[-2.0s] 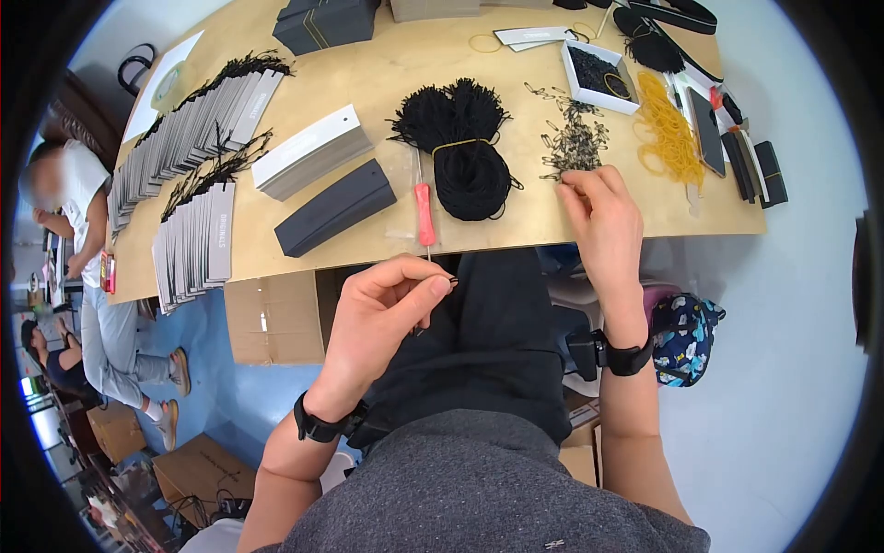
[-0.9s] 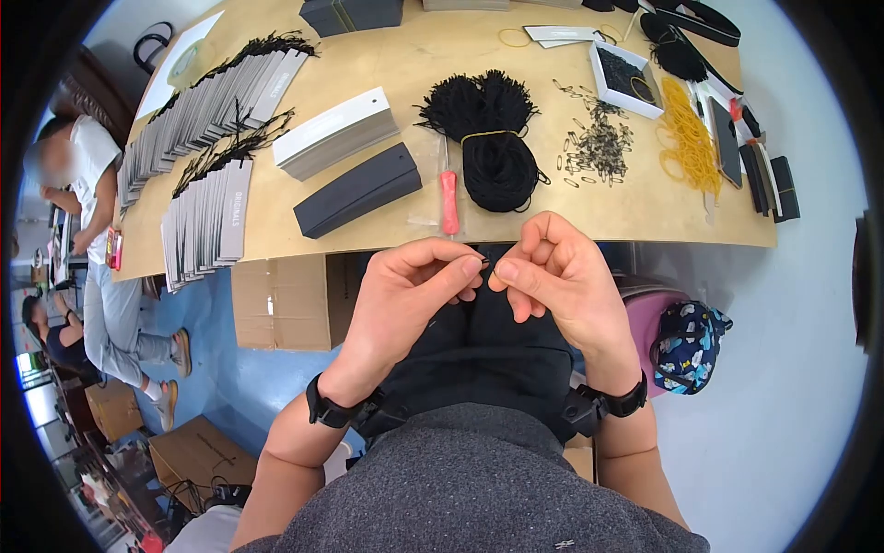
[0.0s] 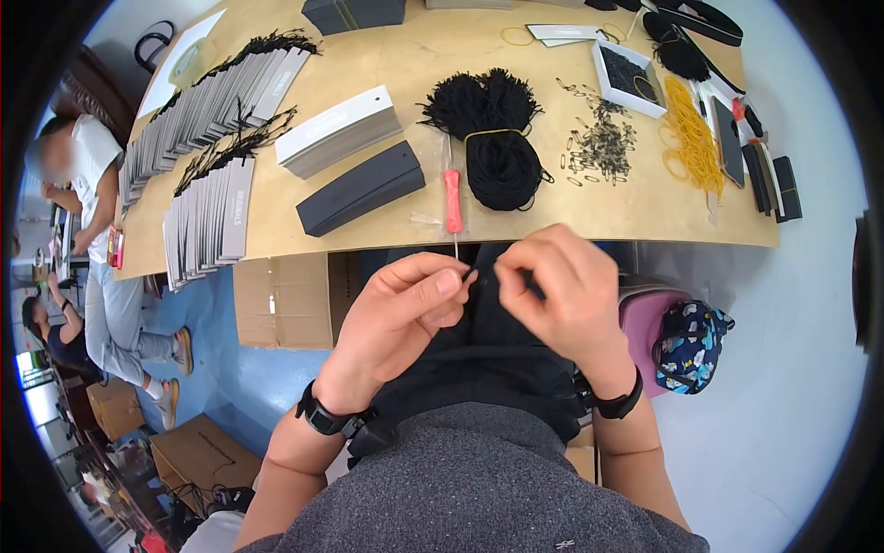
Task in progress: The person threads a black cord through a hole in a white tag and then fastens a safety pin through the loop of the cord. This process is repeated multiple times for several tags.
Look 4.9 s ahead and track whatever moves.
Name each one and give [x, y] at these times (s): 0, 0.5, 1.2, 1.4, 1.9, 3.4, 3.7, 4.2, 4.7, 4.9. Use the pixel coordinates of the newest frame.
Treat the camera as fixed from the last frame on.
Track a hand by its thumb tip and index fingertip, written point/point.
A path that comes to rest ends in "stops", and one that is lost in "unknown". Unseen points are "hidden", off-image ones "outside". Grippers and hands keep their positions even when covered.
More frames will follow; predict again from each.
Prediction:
white paper tag: [331, 119] [331, 119] [331, 119] [331, 119] [331, 119] [331, 119] [331, 119] [336, 119] [359, 167] [363, 171]
black cord: [486, 272] [486, 281] [475, 286] [471, 287] [478, 271] [493, 277] [478, 296] [465, 312] [471, 321] [471, 325]
left hand: [450, 277]/[470, 269] [472, 288]/[475, 272] [468, 298]/[473, 289] [467, 290]/[464, 285] [467, 280]/[472, 272] [444, 282]/[454, 273] [449, 301]/[462, 290] [348, 120]/[341, 85] [367, 171]/[358, 142] [377, 180]/[367, 150]
right hand: [511, 265]/[519, 259] [494, 293]/[498, 279] [495, 300]/[496, 284] [496, 291]/[494, 278] [491, 282]/[497, 267] [538, 286]/[548, 277] [501, 312]/[494, 219] [471, 314]/[474, 318] [477, 327]/[481, 328] [476, 331]/[479, 330]

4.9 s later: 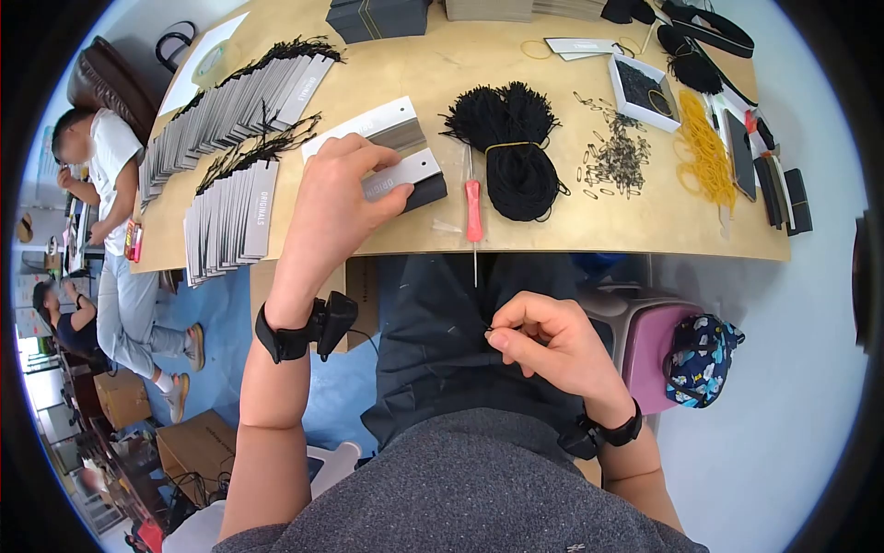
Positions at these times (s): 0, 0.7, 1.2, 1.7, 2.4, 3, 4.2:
white paper tag: [387, 178] [433, 278] [449, 293] [450, 282] [435, 322] [439, 329] [434, 333]
black cord: [488, 330] [517, 316] [485, 300] [478, 294] [476, 313] [481, 323] [528, 298]
left hand: [401, 187]/[392, 159] [437, 296]/[441, 256] [459, 299]/[468, 273] [465, 294]/[471, 278] [450, 332]/[468, 315] [450, 335]/[473, 319] [446, 341]/[463, 309]
right hand: [492, 336]/[494, 336] [518, 323]/[521, 326] [487, 310]/[495, 305] [490, 304]/[496, 299] [500, 310]/[490, 305] [489, 304]/[491, 323] [591, 264]/[583, 276]

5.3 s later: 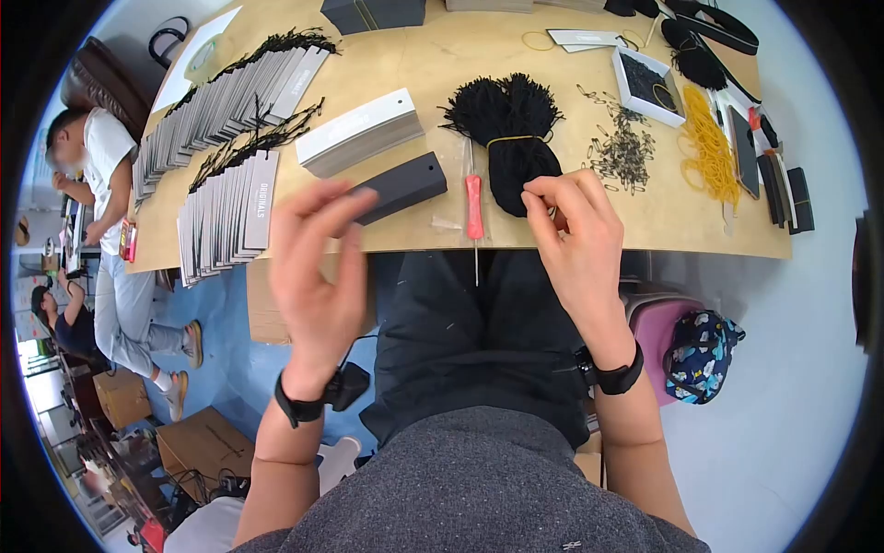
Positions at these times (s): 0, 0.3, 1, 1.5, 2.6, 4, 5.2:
black cord: [526, 198] [517, 237] [495, 260] [498, 292] [496, 282] [511, 279] [507, 275]
small safety pin: hidden hidden [598, 193] [598, 193] [601, 191] [515, 285] hidden
left hand: [347, 227]/[360, 193] [478, 254]/[501, 241] [477, 267]/[498, 279] [472, 274]/[493, 286] [488, 287]/[500, 294] [498, 283]/[506, 284] [489, 291]/[497, 276]
right hand: [532, 201]/[537, 192] [527, 246]/[534, 237] [542, 269]/[545, 244] [525, 293]/[528, 283] [616, 193]/[618, 192] [529, 284]/[528, 261] [511, 297]/[524, 290]

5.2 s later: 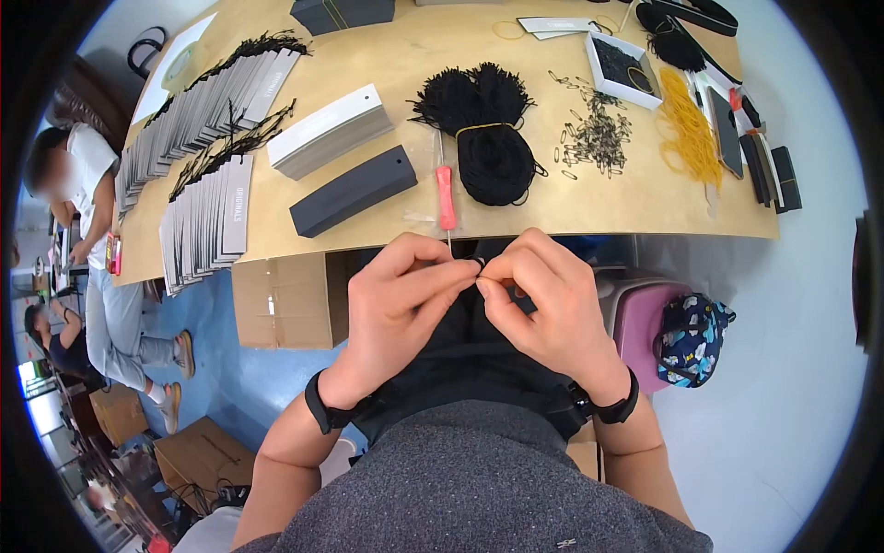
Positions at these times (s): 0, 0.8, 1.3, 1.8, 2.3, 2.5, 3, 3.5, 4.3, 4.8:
white paper tag: [322, 120] [322, 120] [322, 120] [322, 120] [322, 120] [322, 120] [322, 120] [326, 113] [361, 175] [363, 175]
black cord: [479, 264] [471, 284] [468, 281] [466, 274] [483, 281] [490, 282] [548, 303] [596, 326] [517, 349] [473, 347]
small safety pin: hidden hidden hidden hidden [503, 279] [525, 283] hidden hidden hidden hidden
left hand: [462, 282]/[469, 266] [463, 279]/[473, 276] [466, 288]/[464, 281] [458, 278]/[461, 273] [462, 289]/[474, 275] [449, 282]/[460, 271] [531, 301]/[541, 289] [349, 123]/[341, 92] [375, 184]/[370, 154] [372, 186]/[366, 158]
right hand: [485, 287]/[497, 279] [489, 288]/[475, 269] [488, 288]/[482, 274] [478, 283]/[486, 272] [504, 287]/[518, 272] [527, 288]/[539, 276] [564, 325]/[528, 270] [602, 330]/[601, 328] [524, 354]/[530, 352] [481, 351]/[484, 347]

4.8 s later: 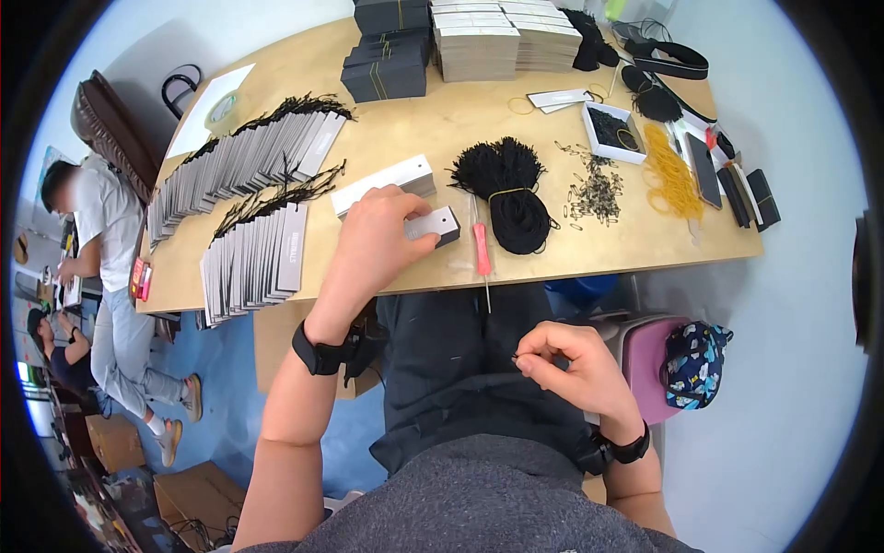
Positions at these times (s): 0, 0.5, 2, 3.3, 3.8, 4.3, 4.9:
white paper tag: [418, 227] [425, 270] [466, 351] [453, 347] [325, 239] [287, 250] [277, 252]
black cord: [515, 359] [519, 343] [496, 337] [493, 339] [354, 196] [311, 191] hidden
left hand: [425, 236]/[419, 214] [431, 284]/[430, 254] [480, 352]/[490, 341] [466, 342]/[475, 319] [324, 208]/[315, 173] [279, 242]/[278, 211] [436, 303]/[454, 279]
right hand: [522, 362]/[524, 358] [524, 347]/[527, 345] [512, 355]/[510, 344] [512, 347]/[507, 350] [587, 316]/[524, 295] [535, 340]/[515, 318] [521, 250]/[525, 238]

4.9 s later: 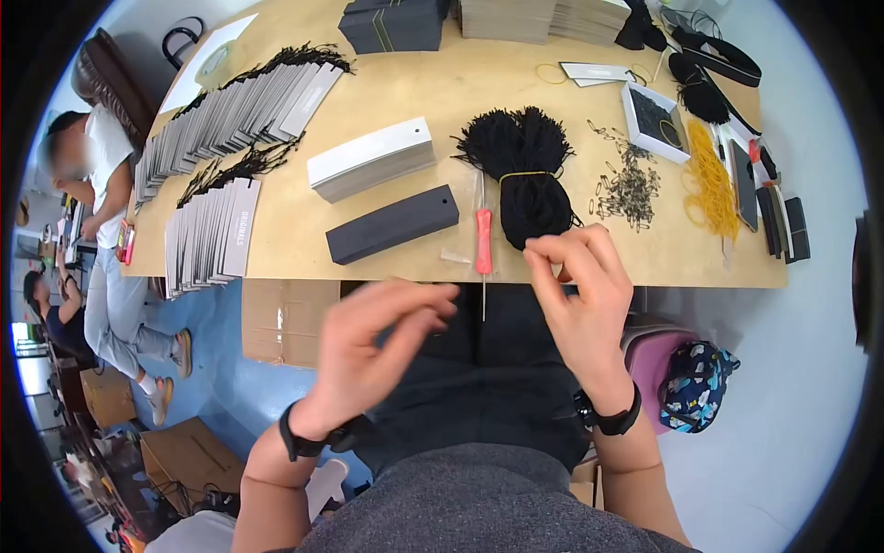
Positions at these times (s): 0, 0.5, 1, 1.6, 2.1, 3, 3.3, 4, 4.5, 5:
black cord: [529, 245] [515, 267] [514, 286] [488, 343] [495, 332] [508, 320] [495, 305] [492, 322] stops
small safety pin: [602, 224] [602, 224] [602, 224] [602, 224] [602, 224] [604, 226] [595, 260] [499, 323] [497, 324] hidden
left hand: [416, 311]/[442, 285] [488, 285]/[511, 279] [494, 291]/[514, 297] [469, 353]/[488, 357] [487, 343]/[505, 340] [503, 332]/[510, 332] [491, 316]/[497, 315] [486, 331]/[490, 334] [487, 323]/[495, 337] [472, 312]/[485, 319]
right hand: [533, 254]/[540, 241] [529, 280]/[538, 269] [497, 361]/[509, 343] [519, 313]/[497, 300] [510, 343]/[518, 339] [613, 237]/[619, 227] [591, 265]/[592, 267] [506, 314]/[499, 326] [516, 323]/[516, 303] [517, 328]/[525, 317]

